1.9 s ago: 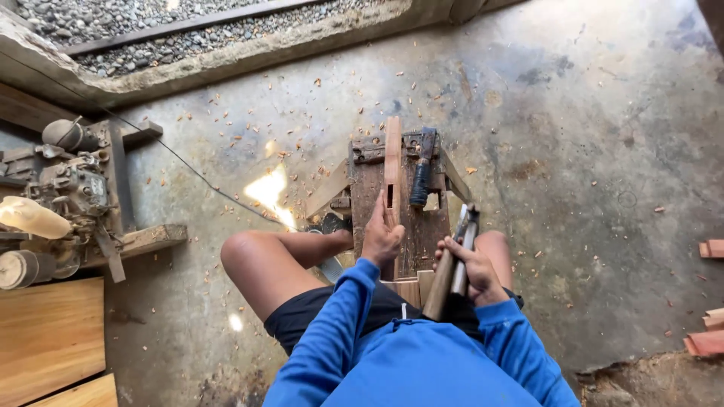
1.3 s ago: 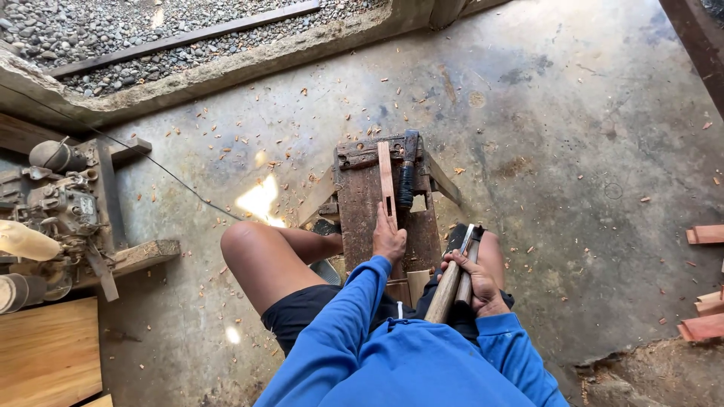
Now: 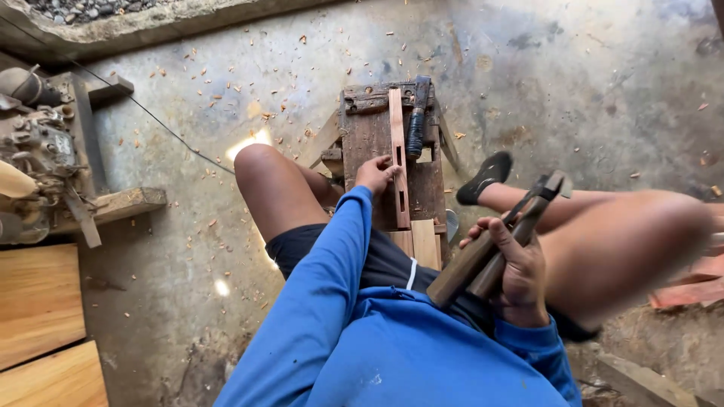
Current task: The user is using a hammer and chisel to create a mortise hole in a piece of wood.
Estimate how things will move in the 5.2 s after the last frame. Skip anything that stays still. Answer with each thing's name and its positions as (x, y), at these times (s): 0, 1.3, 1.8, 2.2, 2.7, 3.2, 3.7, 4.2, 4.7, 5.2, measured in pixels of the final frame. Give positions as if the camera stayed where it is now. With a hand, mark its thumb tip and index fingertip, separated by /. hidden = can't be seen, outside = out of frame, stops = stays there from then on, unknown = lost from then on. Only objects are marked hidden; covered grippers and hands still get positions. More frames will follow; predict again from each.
mortised wood piece: (399, 158) (391, 147) stops
claw hammer: (518, 235) (442, 136) (442, 139) (440, 138) (450, 133) (460, 150) (458, 161) (470, 95) (425, 9) (418, 46)
wooden-handled chisel: (477, 254) (334, 71) (361, 49) (394, 57) (395, 72) (387, 38) (389, 43) (401, 53) (395, 64) (396, 74)
left hand: (398, 167)/(390, 156) (337, 75)/(328, 65) (376, 41)/(366, 36) (415, 63)/(409, 53) (411, 49)/(408, 61) (395, 12)/(396, 23) (406, 41)/(398, 32) (422, 54)/(408, 43) (411, 62)/(401, 50) (410, 76)/(395, 61)
right hand: (497, 222)/(495, 217) (428, 133)/(430, 141) (424, 138)/(429, 145) (422, 139)/(427, 142) (429, 134)/(435, 138) (441, 151)/(444, 154) (438, 162)/(440, 166) (447, 100)/(455, 106) (409, 13)/(426, 21) (410, 59)/(427, 50)

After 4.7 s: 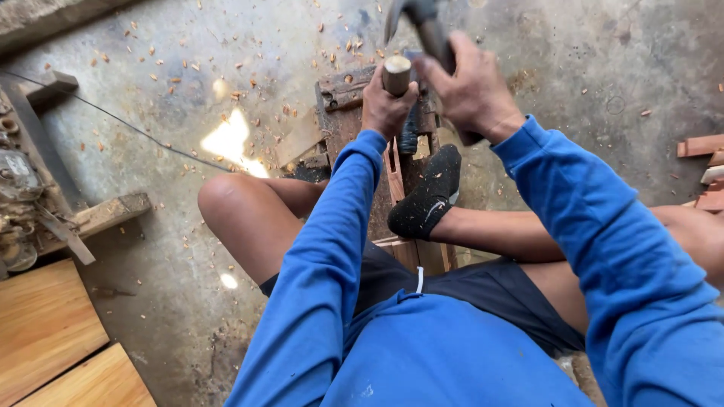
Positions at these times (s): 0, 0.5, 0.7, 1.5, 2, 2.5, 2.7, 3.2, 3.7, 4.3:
claw hammer: (436, 47) (427, 80) (440, 49) (407, 53) (435, 63) (434, 17) (404, 49) (435, 4) (434, 66) outside
wooden-handled chisel: (396, 84) (396, 88) (410, 96) (394, 93) (412, 170) (389, 74) (397, 94) (407, 84) (402, 84) (400, 72)
left hand: (416, 82)/(400, 63) (414, 92)/(393, 71) (428, 103)/(414, 87) (410, 93)/(398, 83) (421, 184)/(428, 169) (408, 77)/(398, 74) (415, 98)/(406, 90) (426, 89)/(416, 80) (421, 87)/(410, 75) (416, 74)/(407, 68)
right hand: (416, 59)/(437, 58) (419, 99)/(437, 83) (420, 64)/(442, 72) (414, 90)/(414, 66) (434, 96)/(446, 79) (407, 44)/(427, 24) (409, 79)/(416, 55) (409, 27)/(423, 17) (440, 94)/(440, 88) (431, 23)/(447, 6)

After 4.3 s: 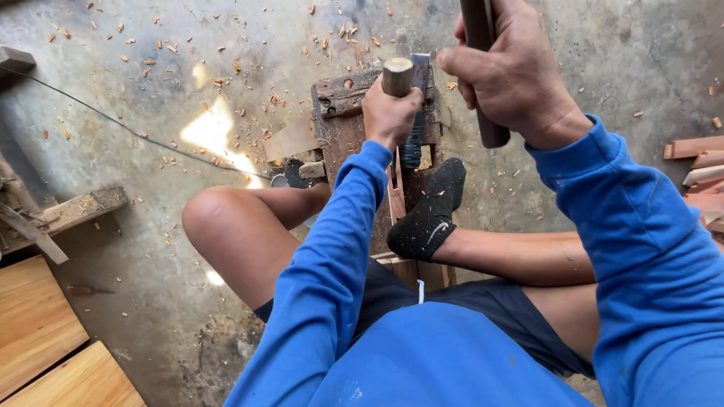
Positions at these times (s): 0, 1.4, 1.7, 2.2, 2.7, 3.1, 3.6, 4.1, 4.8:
claw hammer: (478, 34) (507, 143) (510, 227) (537, 239) (441, 209) (495, 256) (493, 264) (500, 271) (486, 272)
wooden-handled chisel: (397, 85) (380, 141) (392, 158) (420, 179) (401, 164) (406, 254) (405, 236) (380, 224) (408, 247)
left hand: (415, 89)/(405, 80) (416, 151)/(405, 140) (423, 162)/(413, 162) (445, 183)/(436, 177) (423, 170)/(419, 161) (434, 259)/(425, 254) (415, 269)/(423, 263) (408, 215)/(385, 208) (434, 262)/(425, 245)
right hand: (442, 57)/(461, 40) (472, 173)/(488, 159) (479, 241)/(492, 232) (484, 271)/(503, 247) (443, 236)/(466, 223) (485, 265)/(474, 258) (488, 273)/(473, 267) (497, 279)/(480, 280) (480, 290)/(470, 287)

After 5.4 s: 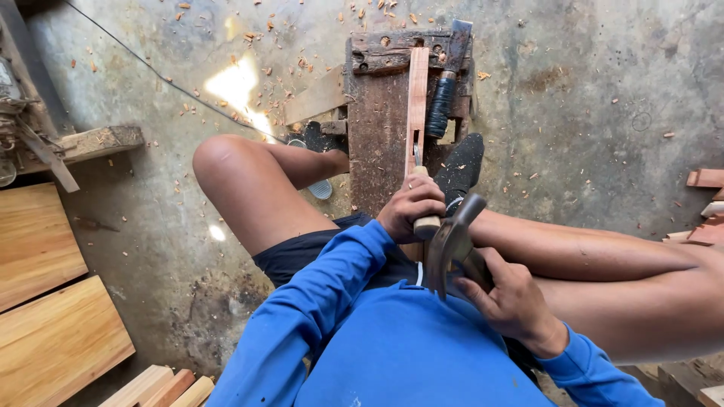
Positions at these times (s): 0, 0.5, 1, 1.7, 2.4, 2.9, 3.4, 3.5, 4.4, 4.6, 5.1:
claw hammer: (462, 251) (442, 241) (427, 295) (452, 222) (539, 209) (490, 153) (568, 207) (581, 222) (521, 201) (461, 135) (495, 167)
wooden-handled chisel: (423, 198) (423, 186) (424, 195) (422, 127) (423, 113) (424, 163) (440, 47) (439, 62) (428, 118) (425, 116) (423, 122)
left hand: (446, 228)/(443, 212) (447, 221)/(445, 214) (447, 214)/(441, 208) (441, 125)/(437, 122) (453, 113)/(437, 98) (444, 170)/(436, 155) (473, 39)/(462, 33) (470, 72)/(455, 71) (455, 117)/(444, 111) (454, 128)/(446, 107) (451, 127)/(440, 121)
right hand: (461, 277)/(471, 256) (464, 251)/(464, 233) (450, 285)/(455, 273) (450, 243)/(470, 227) (518, 223)/(518, 217) (479, 179)/(494, 178) (582, 218)/(534, 212) (586, 235)/(538, 222) (525, 229)/(498, 202) (455, 171)/(482, 170) (484, 184)/(488, 183)

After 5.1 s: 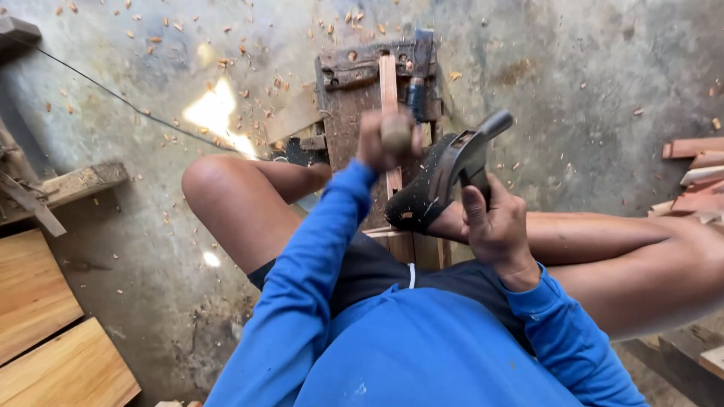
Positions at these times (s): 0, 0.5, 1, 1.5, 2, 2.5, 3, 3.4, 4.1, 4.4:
claw hammer: (469, 170) (467, 187) (489, 203) (487, 198) (488, 199) (484, 198) (487, 199) (479, 197) (425, 146) (410, 164)
wooden-handled chisel: (395, 135) (399, 106) (332, 96) (369, 100) stops
wide chisel with black-wrapped handle: (417, 81) (417, 81) (417, 81) (417, 81) (442, 82) (511, 138) (572, 159) (536, 157) hidden hidden
left hand: (424, 135)/(413, 129) (428, 114)/(416, 108) (355, 81)/(337, 72) (378, 101)/(345, 84) (420, 119)/(427, 112) (382, 65)/(354, 37) (426, 93)/(412, 66) (440, 116)/(425, 95) (411, 142)/(408, 112) (407, 120)/(401, 104)
right hand: (460, 187)/(465, 185) (473, 195)/(454, 206) (501, 210)/(476, 222) (498, 199)/(473, 212) (496, 200)/(472, 213) (490, 198)/(467, 212) (495, 201)/(471, 211) (486, 201)/(463, 212) (422, 174)/(443, 172) (408, 191)/(436, 182)

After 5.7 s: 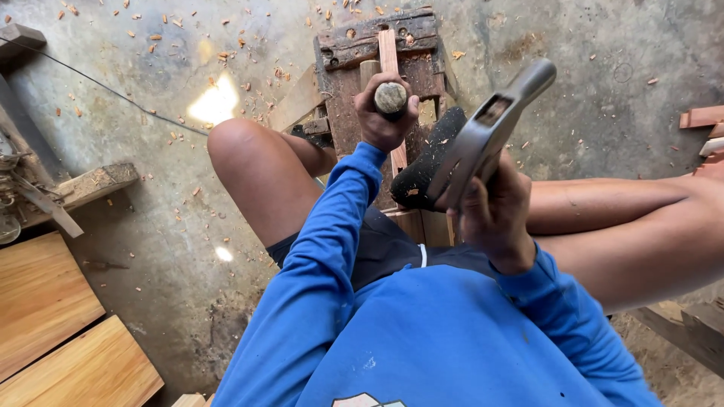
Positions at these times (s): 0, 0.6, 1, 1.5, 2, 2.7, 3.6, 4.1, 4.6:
claw hammer: (484, 147) (440, 120) (469, 121) (423, 116) (418, 111) (427, 139) (485, 123) (400, 147) (452, 113)
wide chisel with black-wrapped handle: (390, 102) (384, 98) (370, 99) (385, 113) (384, 112) (382, 111) (374, 114) (382, 116) (381, 100)
left hand: (415, 96)/(403, 81) (406, 95)/(403, 86) (397, 95)/(388, 84) (402, 103)/(399, 97) (419, 106)/(408, 86) (402, 103)/(395, 95) (401, 109)/(393, 101) (407, 110)/(397, 98) (405, 92)/(397, 84)
right hand: (472, 174)/(463, 160) (434, 149)/(458, 143) (456, 147)/(460, 153) (415, 146)/(429, 126) (419, 136)/(448, 126) (415, 164)/(439, 135) (465, 150)/(471, 142) (396, 163)/(427, 143) (439, 141)/(460, 133)

